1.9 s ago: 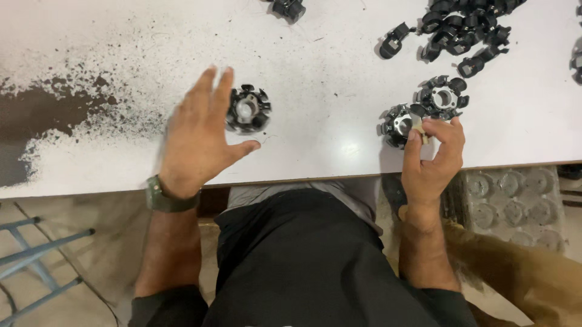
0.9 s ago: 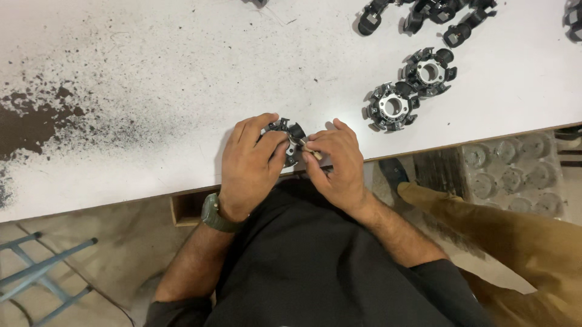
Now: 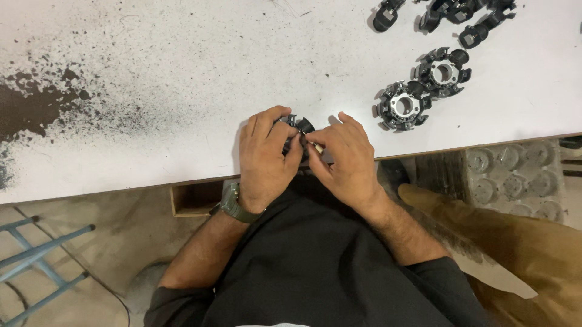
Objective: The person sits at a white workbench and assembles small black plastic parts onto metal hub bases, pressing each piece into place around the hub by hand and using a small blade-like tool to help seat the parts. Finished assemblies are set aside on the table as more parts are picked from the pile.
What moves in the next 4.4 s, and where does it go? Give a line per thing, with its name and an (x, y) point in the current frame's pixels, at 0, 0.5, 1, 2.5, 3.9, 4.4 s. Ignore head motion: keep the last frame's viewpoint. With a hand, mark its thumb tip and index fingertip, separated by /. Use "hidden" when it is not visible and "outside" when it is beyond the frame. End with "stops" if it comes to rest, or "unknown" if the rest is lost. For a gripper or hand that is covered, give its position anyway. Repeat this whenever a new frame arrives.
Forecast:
small blade tool with cream handle: (316, 146) (315, 148) (330, 138) (317, 147) (368, 135) (448, 102)
metal hub with black plastic poles: (292, 141) (292, 141) (291, 140) (294, 143) (301, 144) (379, 117)
left hand: (297, 138)/(293, 135) (298, 140)/(293, 135) (277, 138)/(267, 132) (287, 134)/(287, 123) (317, 170)/(293, 111) (385, 152)/(402, 79)
right hand: (310, 146)/(312, 137) (310, 148)/(311, 138) (324, 140)/(328, 131) (308, 147)/(310, 137) (370, 143)/(378, 139) (446, 115)/(450, 109)

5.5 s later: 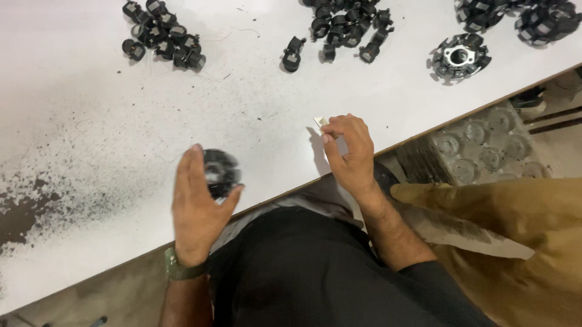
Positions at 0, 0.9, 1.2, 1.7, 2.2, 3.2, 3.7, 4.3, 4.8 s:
small blade tool with cream handle: (322, 124) (317, 128) (316, 128) (316, 129) (315, 128) (332, 124) (318, 136) (424, 33) (438, 11)
metal hub with black plastic poles: (216, 172) (277, 158) (275, 172) (273, 181) (226, 152) (275, 153) (327, 125) (432, 30) (434, 12)
metal hub with black plastic poles: (221, 179) hidden hidden (274, 159) (274, 159) (282, 160) (328, 133) (433, 36) (442, 15)
left hand: (244, 190)/(194, 148) (298, 182)/(267, 124) (304, 194)/(251, 135) (304, 199)/(244, 140) (256, 163)/(201, 129) (301, 172)/(275, 125) (285, 189)/(260, 146) (282, 190)/(266, 158) (286, 186)/(273, 160)
right hand: (327, 136)/(327, 130) (322, 139)/(320, 133) (321, 139)/(319, 132) (320, 139)/(318, 133) (320, 140)/(317, 134) (332, 137)/(332, 130) (317, 149)/(317, 138) (417, 35)/(420, 20) (426, 21)/(437, 5)

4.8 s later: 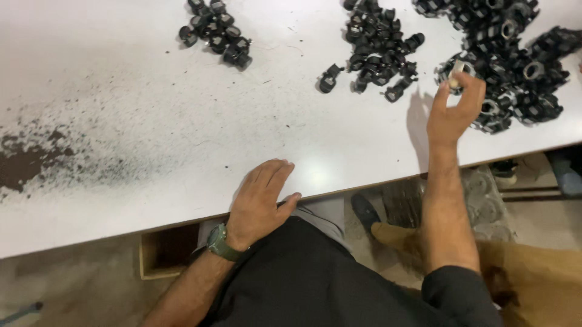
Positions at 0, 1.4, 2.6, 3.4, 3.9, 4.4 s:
small blade tool with cream handle: (456, 74) (305, 145) (311, 141) (289, 172) (291, 160) (321, 142)
bunch of small black plastic parts: (235, 51) (235, 51) (219, 145) (218, 145) (221, 143) (235, 98)
small black plastic bobbin: hidden hidden (233, 162) (269, 179) (273, 172) hidden
left hand: (295, 194)/(291, 166) (267, 104)/(253, 65) (210, 184)/(201, 162) (273, 197)/(260, 182) (257, 188)/(227, 154) (271, 121)/(269, 94)
right hand: (444, 80)/(456, 70) (307, 158)/(305, 148) (312, 152)/(313, 149) (288, 192)/(287, 180) (279, 183)/(284, 165) (316, 159)/(315, 148)

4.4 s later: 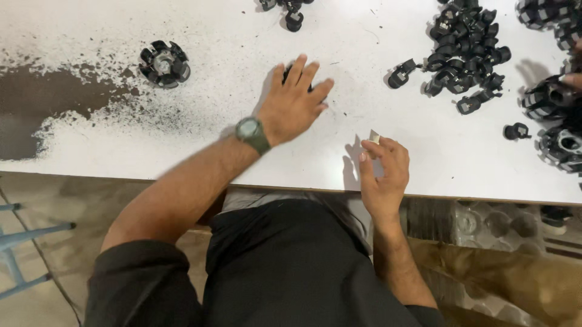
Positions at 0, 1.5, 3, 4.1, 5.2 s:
small blade tool with cream handle: (374, 139) (343, 151) (335, 183) (341, 183) (335, 182)
metal hub with black plastic poles: (164, 64) (324, 170) (320, 170) (320, 172) (321, 175)
left hand: (325, 106)/(331, 78) (323, 165)/(314, 155) (317, 179)/(316, 173) (310, 167)/(305, 162) (311, 164)/(312, 156)
right hand: (363, 155)/(365, 144) (331, 170)/(335, 156) (330, 183)/(333, 174) (335, 181)/(339, 175) (327, 180)/(332, 173)

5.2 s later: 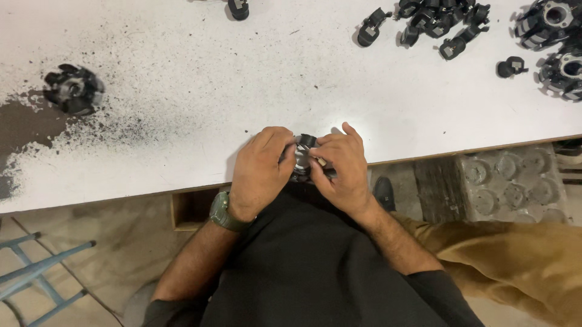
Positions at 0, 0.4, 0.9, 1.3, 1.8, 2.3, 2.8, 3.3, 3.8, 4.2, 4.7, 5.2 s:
small blade tool with cream handle: (320, 161) (322, 162) (316, 160) (395, 115) (439, 102) (346, 144) (320, 148) (318, 162) (316, 162) (318, 162) (316, 161) (336, 144)
metal hub with black plastic poles: (301, 158) (303, 160) (303, 159) (379, 118) (422, 104) stops
metal hub with black plastic poles: (73, 89) (73, 89) (73, 89) (73, 89) (147, 107) (290, 156) stops
left hand: (292, 147)/(290, 139) (293, 154)/(290, 145) (293, 156)/(290, 147) (211, 162)/(202, 144) (181, 138)/(128, 71) (313, 175)/(288, 131) (279, 146)/(273, 136) (296, 156)/(292, 149) (296, 162)/(293, 155) (296, 155)/(291, 153) (295, 154)/(292, 151) (267, 145)/(256, 127)
right hand: (313, 160)/(315, 152) (315, 160)/(317, 153) (311, 160)/(311, 153) (389, 118)/(396, 111) (435, 107)/(443, 102) (345, 150)/(354, 142) (315, 149)/(318, 141) (314, 163)/(316, 154) (312, 162)/(312, 153) (312, 161)/(313, 154) (313, 161)/(312, 153) (333, 148)/(338, 139)

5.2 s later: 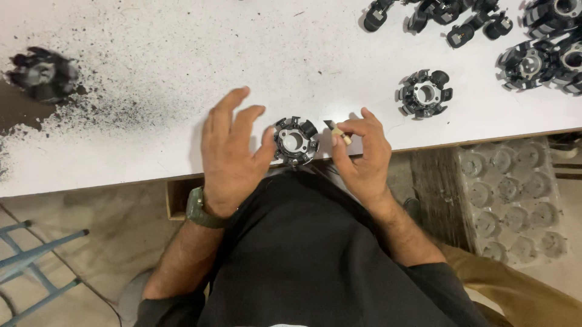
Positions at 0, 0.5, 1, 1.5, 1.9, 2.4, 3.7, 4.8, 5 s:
small blade tool with cream handle: (338, 133) (323, 141) (321, 139) (317, 146) (319, 146) (313, 145) (334, 131) (314, 146) (315, 147)
metal hub with black plastic poles: (294, 141) (295, 140) (295, 139) (297, 144) (298, 145) (300, 144) (436, 76) stops
metal hub with black plastic poles: (43, 74) (43, 74) (43, 74) (43, 74) (43, 74) (43, 74) (283, 134) (288, 139) (285, 140)
left hand: (268, 132)/(258, 113) (292, 136)/(285, 125) (285, 136)/(287, 127) (290, 133)/(289, 123) (283, 141)/(284, 125) (292, 143)/(290, 135) (305, 153)/(270, 118) (294, 138)/(289, 128) (291, 139)/(288, 129)
right hand: (336, 136)/(341, 128) (316, 141)/(318, 132) (314, 139)/(318, 131) (310, 146)/(313, 137) (312, 146)/(314, 138) (308, 145)/(309, 139) (333, 137)/(342, 127) (311, 147)/(315, 137) (310, 146)/(313, 138)

